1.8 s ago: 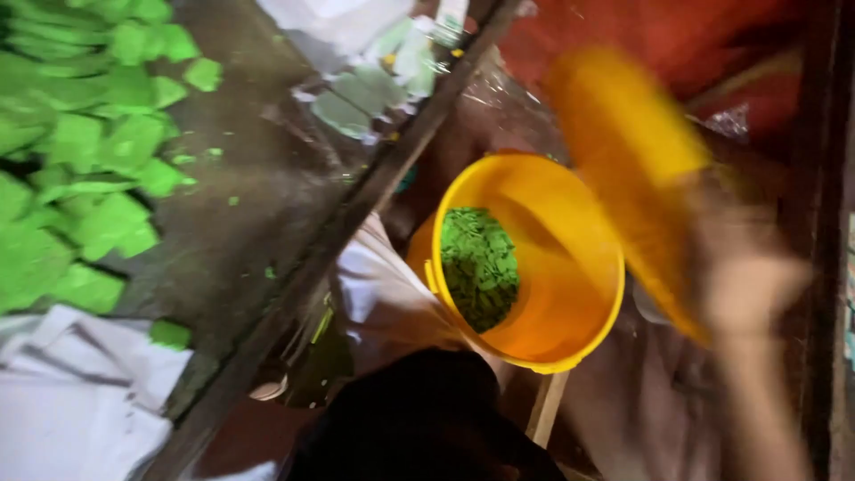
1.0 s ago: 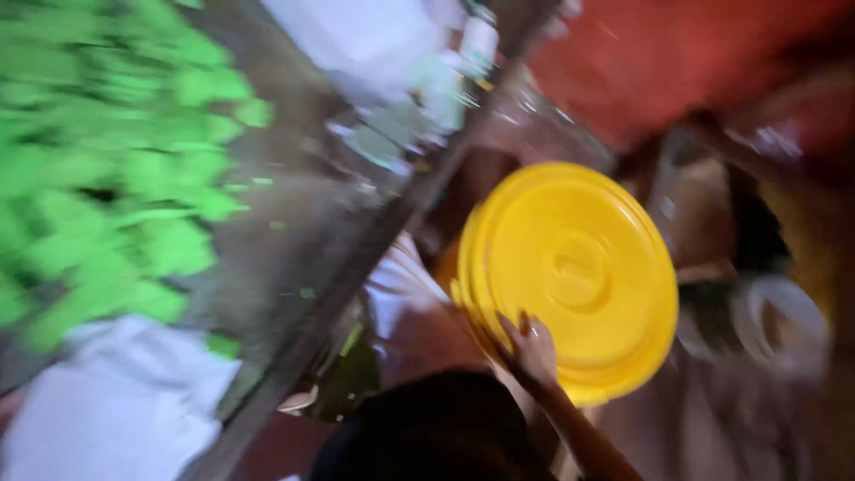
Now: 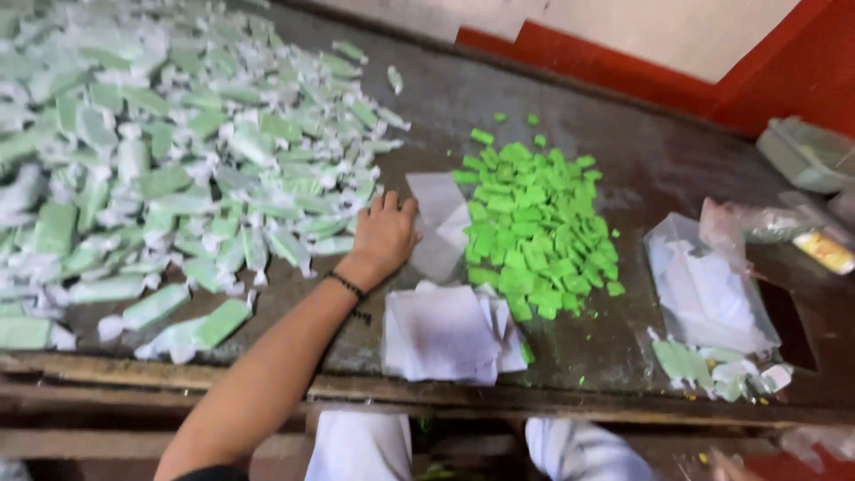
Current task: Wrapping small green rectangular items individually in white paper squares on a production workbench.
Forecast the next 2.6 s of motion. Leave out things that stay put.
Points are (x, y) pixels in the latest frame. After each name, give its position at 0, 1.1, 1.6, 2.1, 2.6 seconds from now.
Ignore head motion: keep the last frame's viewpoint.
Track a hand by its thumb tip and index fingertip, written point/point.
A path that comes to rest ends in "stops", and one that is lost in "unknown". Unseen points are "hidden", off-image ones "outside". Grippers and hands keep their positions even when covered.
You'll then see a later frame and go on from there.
translucent white paper square: hidden (396, 226) (414, 245) (414, 238) (466, 231)
green rectangular candy: hidden hidden hidden (526, 260) (508, 261)
left hand: (416, 234)/(412, 207) (443, 267)/(443, 254) (407, 232)/(400, 213) (401, 214)/(402, 192) (445, 212)/(444, 217)
right hand: (717, 437)/(712, 424) (497, 257)/(479, 241) (519, 274)/(510, 252) (527, 273)/(514, 256) (511, 275)/(498, 260)

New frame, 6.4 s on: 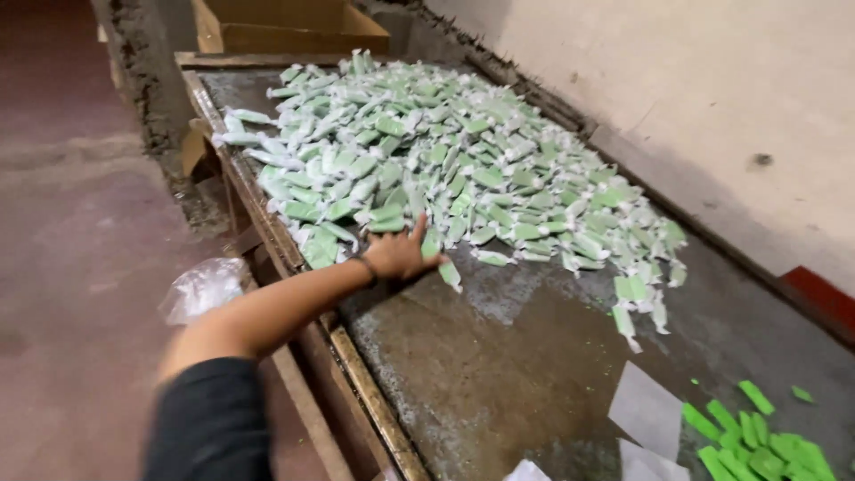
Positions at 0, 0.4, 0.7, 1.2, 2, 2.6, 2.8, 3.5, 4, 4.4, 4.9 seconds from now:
pile of wrapped green candies: (434, 167) (463, 176) stops
left hand: (451, 261)/(426, 216) (619, 358)/(615, 319) outside outside outside outside outside outside outside outside outside

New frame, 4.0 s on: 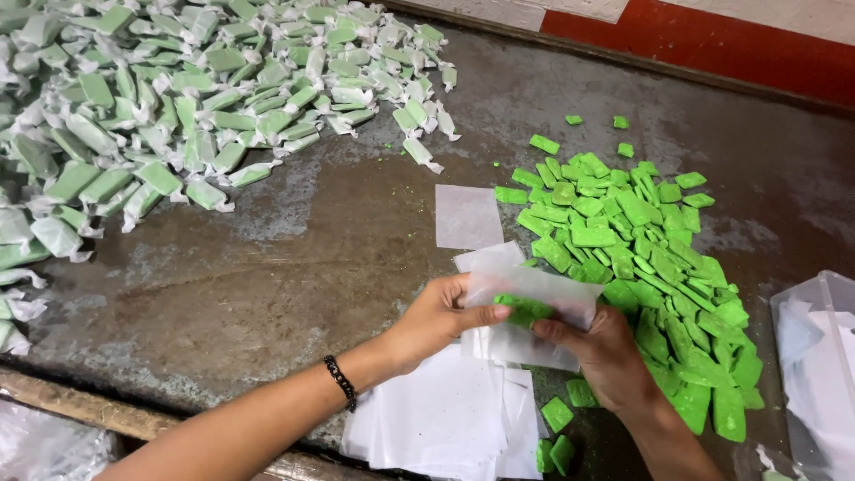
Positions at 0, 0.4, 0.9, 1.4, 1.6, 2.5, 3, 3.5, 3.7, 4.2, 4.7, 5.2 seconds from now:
green rectangular candy: (524, 310) (518, 310) (532, 304) (508, 329) (523, 331) (529, 312) hidden hidden hidden hidden hidden hidden
translucent white paper square: (468, 215) (468, 215) (468, 215) (468, 215) (468, 215) (468, 215) (468, 215) (478, 218) (512, 266) (523, 291) (543, 291) (528, 313)
green rectangular candy: hidden hidden hidden hidden hidden hidden hidden (581, 313) (560, 302) (537, 305) (550, 301) (529, 322)
left hand: (508, 316)/(519, 296) (504, 311)/(507, 297) (480, 304)/(504, 264) (514, 319)/(498, 297) (508, 324)/(516, 306) (508, 308)/(509, 319) (443, 242)/(446, 197) (454, 250)/(451, 248) (484, 276)/(476, 265) (529, 310)/(527, 297) (497, 280)/(494, 291) (514, 309)/(498, 264)
right hand: (533, 330)/(531, 307) (532, 326)/(526, 310) (546, 320)/(538, 303) (525, 338)/(538, 273) (538, 327)/(535, 319) (568, 305)/(577, 311) (596, 357)/(585, 336) (580, 318)/(566, 295) (574, 317)/(566, 280) (538, 322)/(561, 280) (567, 313)/(572, 313) (553, 328)/(561, 294)

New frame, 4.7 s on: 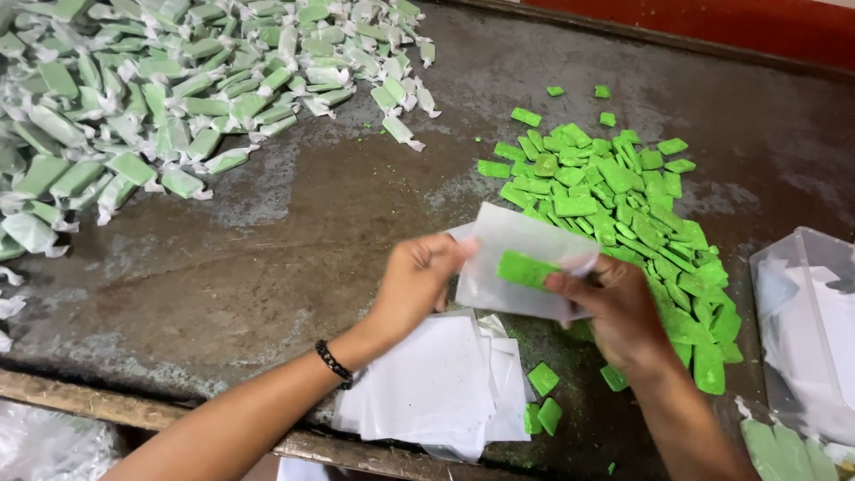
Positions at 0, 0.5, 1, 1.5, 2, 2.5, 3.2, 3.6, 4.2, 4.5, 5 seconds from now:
translucent white paper square: (524, 263) (510, 285) (523, 285) (521, 269) (512, 284) (518, 281) (512, 287) (493, 285) hidden hidden hidden
green rectangular candy: (529, 271) (508, 292) (516, 288) (511, 277) (509, 285) (518, 281) (513, 287) (495, 286) hidden hidden hidden
translucent white paper square: (461, 235) (461, 235) (461, 235) (461, 235) (461, 235) (461, 235) (461, 235) (461, 235) (461, 235) (491, 247) (502, 272)
left hand: (474, 252)/(473, 264) (492, 280)/(476, 237) (501, 302)/(520, 264) (495, 270)/(476, 265) (500, 299)/(505, 280) (495, 280)/(499, 287) (482, 284)/(486, 295) (451, 284)/(449, 283) (414, 200)/(390, 173) (473, 251)/(459, 230) (479, 281)/(478, 259)
right hand: (545, 282)/(551, 282) (532, 296)/(539, 263) (530, 282)/(532, 270) (526, 285)/(542, 229) (529, 288)/(529, 280) (551, 270)/(556, 275) (542, 291)/(555, 292) (550, 281)/(561, 286) (537, 258)/(533, 239) (532, 267)/(519, 245) (529, 269)/(519, 246)

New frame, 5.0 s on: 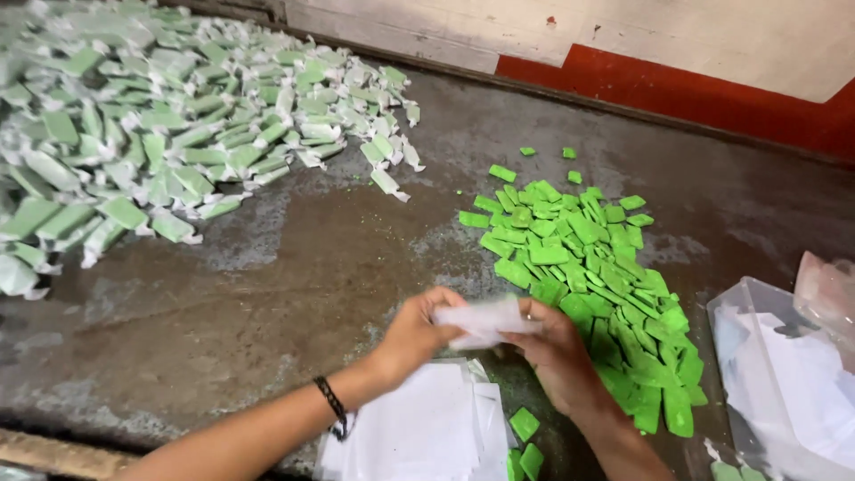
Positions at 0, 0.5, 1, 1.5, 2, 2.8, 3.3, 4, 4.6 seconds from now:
translucent white paper square: (484, 322) (483, 336) (443, 288) (434, 276) (473, 314) (483, 334) (500, 311) (490, 336) (494, 331)
green rectangular candy: hidden hidden hidden (510, 307) (473, 314) (478, 326) (498, 315) (484, 350) (494, 331)
translucent white paper square: hidden hidden (477, 358) (471, 380) stops
left hand: (462, 330)/(461, 309) (456, 308)/(436, 331) (421, 289)/(429, 282) (413, 268)/(431, 263) (452, 312)/(463, 296) (455, 313)/(466, 315) (435, 309)/(444, 271) (469, 336)/(469, 311) (465, 342)/(475, 312)
right hand: (509, 320)/(499, 297) (497, 344)/(504, 307) (500, 333)/(504, 301) (516, 315)/(511, 302) (503, 327)/(499, 304) (499, 339)/(497, 316) (515, 331)/(508, 309) (496, 342)/(499, 305) (528, 327)/(527, 324)

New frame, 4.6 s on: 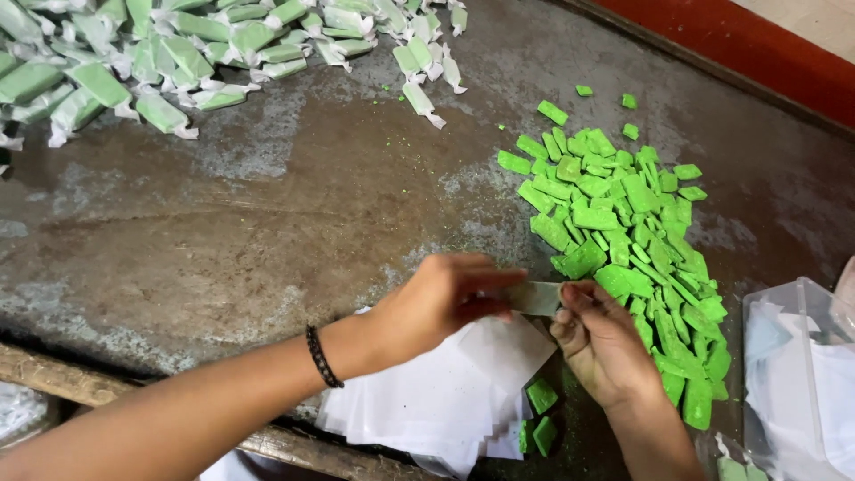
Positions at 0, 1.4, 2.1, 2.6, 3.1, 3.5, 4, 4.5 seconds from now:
translucent white paper square: (508, 351) (497, 286) (517, 324) (496, 293) (446, 237) (440, 240) (456, 246) (474, 252)
left hand: (509, 310)/(524, 276) (474, 281)/(466, 285) (492, 286)/(498, 291) (487, 286)/(486, 282) (430, 234)/(424, 234) (423, 232)/(423, 227) (444, 239)/(440, 234) (469, 250)/(468, 247)
right hand: (566, 296)/(566, 292) (577, 360)/(588, 331) (533, 329)/(539, 324) (573, 294)/(588, 293) (587, 284)/(594, 281) stops

